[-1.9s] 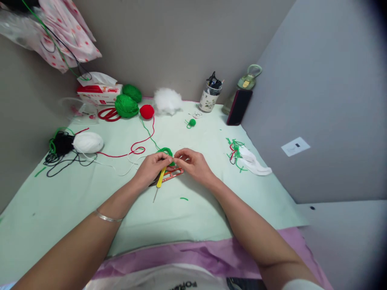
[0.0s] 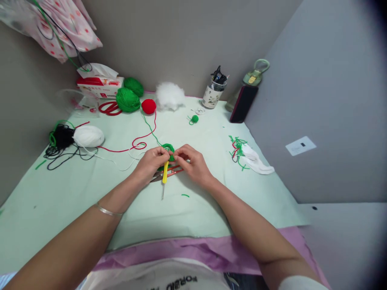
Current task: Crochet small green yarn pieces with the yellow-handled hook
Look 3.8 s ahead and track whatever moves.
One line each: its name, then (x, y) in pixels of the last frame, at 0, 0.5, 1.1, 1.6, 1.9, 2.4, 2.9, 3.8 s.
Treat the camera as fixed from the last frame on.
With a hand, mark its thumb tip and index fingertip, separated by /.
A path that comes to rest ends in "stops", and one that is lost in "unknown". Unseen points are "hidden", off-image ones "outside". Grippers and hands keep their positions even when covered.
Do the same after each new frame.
yellow-handled crochet hook: (165, 172) (165, 172) (161, 171) (162, 173) (155, 164) (152, 162) (158, 167) (162, 170)
small green crochet piece: (172, 157) (172, 156) (169, 156) (173, 158) (162, 148) (156, 145) (166, 150) (165, 152)
red thread snips: (170, 173) (170, 173) (170, 173) (170, 173) (165, 174) (182, 149) (181, 150) (194, 142)
left hand: (174, 156)/(168, 158) (175, 151)/(168, 156) (175, 153)/(163, 153) (177, 155)/(165, 155) (165, 144)/(154, 146) (161, 141)/(150, 145) (170, 147)/(158, 149) (166, 146)/(161, 150)
right hand: (176, 157)/(173, 159) (177, 156)/(176, 157) (180, 155)/(180, 156) (177, 155)/(175, 158) (170, 171)/(170, 167) (184, 149)/(179, 154) (181, 149)/(179, 158) (168, 162)/(157, 158)

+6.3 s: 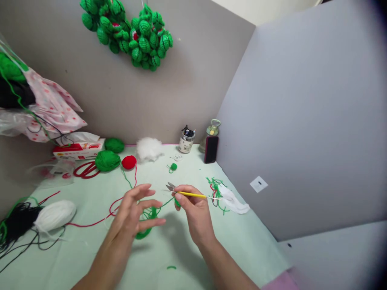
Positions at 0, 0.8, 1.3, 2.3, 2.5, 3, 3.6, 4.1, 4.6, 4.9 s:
yellow-handled crochet hook: (192, 195) (177, 200) (173, 196) (171, 178) (169, 178) (169, 178) (175, 170) (170, 192) (175, 171) (177, 177)
small green crochet piece: (177, 203) (161, 189) (156, 188) (149, 184) (149, 183) (153, 187) (149, 187) stops
right hand: (174, 194)/(174, 191) (165, 190)/(160, 188) (159, 188)/(157, 186) (154, 179)/(155, 177) (154, 178)/(153, 178) (155, 180)/(149, 180) (166, 172)/(159, 179) (156, 189)/(146, 190) (166, 174)/(158, 178) (163, 179)/(154, 183)

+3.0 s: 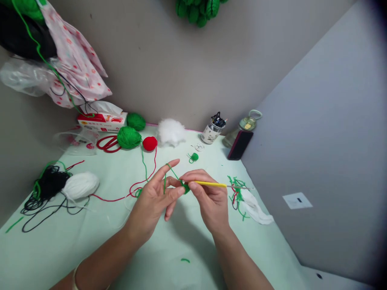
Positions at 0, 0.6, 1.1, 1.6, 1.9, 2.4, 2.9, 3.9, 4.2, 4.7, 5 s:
yellow-handled crochet hook: (210, 184) (219, 175) (215, 207) (222, 178) (225, 188) (221, 202) (215, 203) (220, 179) (221, 180) (225, 184) (222, 184)
small green crochet piece: (186, 188) (181, 187) (180, 187) (182, 187) (181, 186) (180, 187) (181, 188) (178, 185) stops
left hand: (186, 187)/(178, 160) (183, 183)/(179, 162) (186, 189)/(178, 162) (183, 183)/(179, 164) (183, 185)/(178, 164) (184, 189)/(179, 165) (185, 188)/(182, 168) (180, 183)/(179, 172) stops
right hand: (190, 180)/(185, 180) (206, 174)/(196, 180) (194, 196)/(184, 195) (207, 177)/(197, 181) (203, 184)/(192, 187) (197, 193)/(186, 193) (192, 192)/(181, 191) (205, 176)/(195, 181) (204, 177)/(193, 181) (206, 179)/(194, 182) (203, 180)/(191, 183)

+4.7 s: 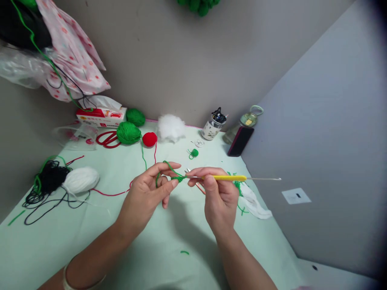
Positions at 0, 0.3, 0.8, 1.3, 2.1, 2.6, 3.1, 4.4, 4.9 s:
yellow-handled crochet hook: (225, 178) (223, 178) (208, 207) (194, 215) (217, 178) (225, 184) (215, 177) (221, 175) (221, 178)
small green crochet piece: (179, 179) (179, 179) (177, 177) (172, 174) (176, 181) (173, 181) (178, 182) stops
left hand: (178, 178)/(178, 168) (179, 178)/(179, 168) (178, 178)/(177, 171) (173, 176)/(171, 172) (178, 178)/(175, 160) (174, 182)/(175, 162) (182, 181)/(183, 166) (181, 177)/(180, 178) (181, 177)/(179, 178)
right hand: (206, 173)/(194, 176) (203, 174)/(191, 176) (189, 189)/(179, 188) (179, 191)/(168, 186) (201, 175)/(192, 179) (205, 180)/(197, 181) (198, 174)/(189, 174) (209, 172)/(198, 176) (205, 175)/(193, 177)

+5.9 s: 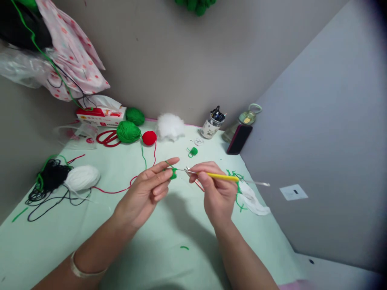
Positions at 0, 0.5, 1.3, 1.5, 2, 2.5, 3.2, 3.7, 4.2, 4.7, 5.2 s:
yellow-handled crochet hook: (220, 176) (214, 168) (220, 181) (211, 178) (212, 171) (217, 171) (211, 177) (212, 170) (215, 170) (219, 175) (220, 172)
small green crochet piece: (173, 173) (181, 177) (177, 176) (180, 179) (178, 177) (179, 178) (179, 178) (178, 178) (178, 177) (177, 175) (175, 176)
right hand: (196, 174)/(188, 172) (201, 166)/(191, 170) (195, 177)/(184, 177) (192, 174)/(183, 175) (197, 169)/(188, 171) (201, 170)/(190, 174) (192, 172)/(183, 173) (196, 168)/(187, 172) (199, 169)/(189, 174) (199, 172)/(189, 173) (203, 169)/(193, 173)

